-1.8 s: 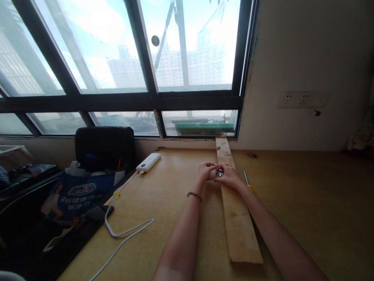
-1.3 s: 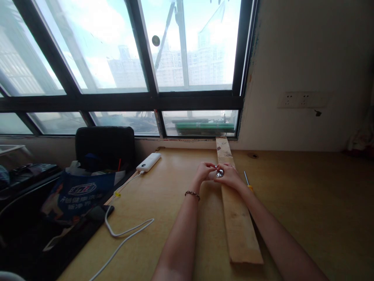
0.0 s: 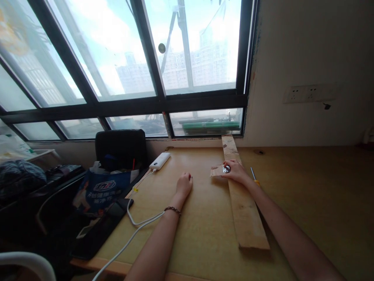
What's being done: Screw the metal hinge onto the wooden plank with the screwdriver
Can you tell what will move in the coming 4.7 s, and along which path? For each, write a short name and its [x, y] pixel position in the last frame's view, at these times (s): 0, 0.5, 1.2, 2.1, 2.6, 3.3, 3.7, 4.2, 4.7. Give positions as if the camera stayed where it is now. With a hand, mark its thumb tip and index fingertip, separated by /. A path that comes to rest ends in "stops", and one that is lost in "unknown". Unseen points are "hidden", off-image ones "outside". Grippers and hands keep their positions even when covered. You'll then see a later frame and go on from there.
yellow and black screwdriver: [257, 181] [257, 181] [257, 181] [257, 181] [257, 181] [257, 181] [257, 181] [270, 191] [290, 180]
small wooden piece: [217, 171] [217, 171] [218, 171] [209, 167] [183, 173] stops
left hand: [191, 177]/[192, 178] [193, 177]/[193, 174] [205, 175]/[205, 172] [204, 171]/[205, 171] [180, 175]/[179, 172] [184, 176]/[184, 175] [193, 180]/[191, 175] [209, 173]/[210, 177] [228, 165]/[230, 166]
right hand: [223, 176]/[224, 167] [223, 176]/[224, 167] [223, 176]/[225, 167] [224, 176]/[224, 163] [226, 170]/[228, 159] [253, 172]/[250, 168] [262, 184]/[258, 182] [256, 192]/[258, 183] [277, 181]/[271, 170]

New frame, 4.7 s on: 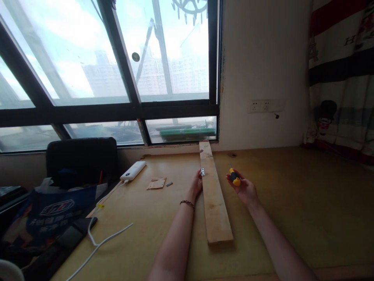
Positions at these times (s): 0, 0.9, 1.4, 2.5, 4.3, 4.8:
yellow and black screwdriver: [234, 176] [208, 148] [206, 150] [205, 151] stops
right hand: [240, 180]/[236, 171] [212, 146]/[214, 152] [211, 146]/[213, 152] [208, 150]/[212, 151] [206, 153]/[211, 150] [205, 155]/[208, 149]

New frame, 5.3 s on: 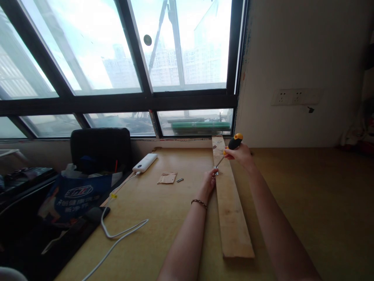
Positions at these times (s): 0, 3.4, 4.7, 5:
yellow and black screwdriver: [230, 149] [226, 149] [225, 148] [239, 142]
left hand: [218, 170]/[219, 170] [217, 170]/[219, 177] unknown
right hand: [223, 150]/[228, 148] [221, 148]/[228, 145] [221, 150]/[229, 145] [233, 145]/[239, 141]

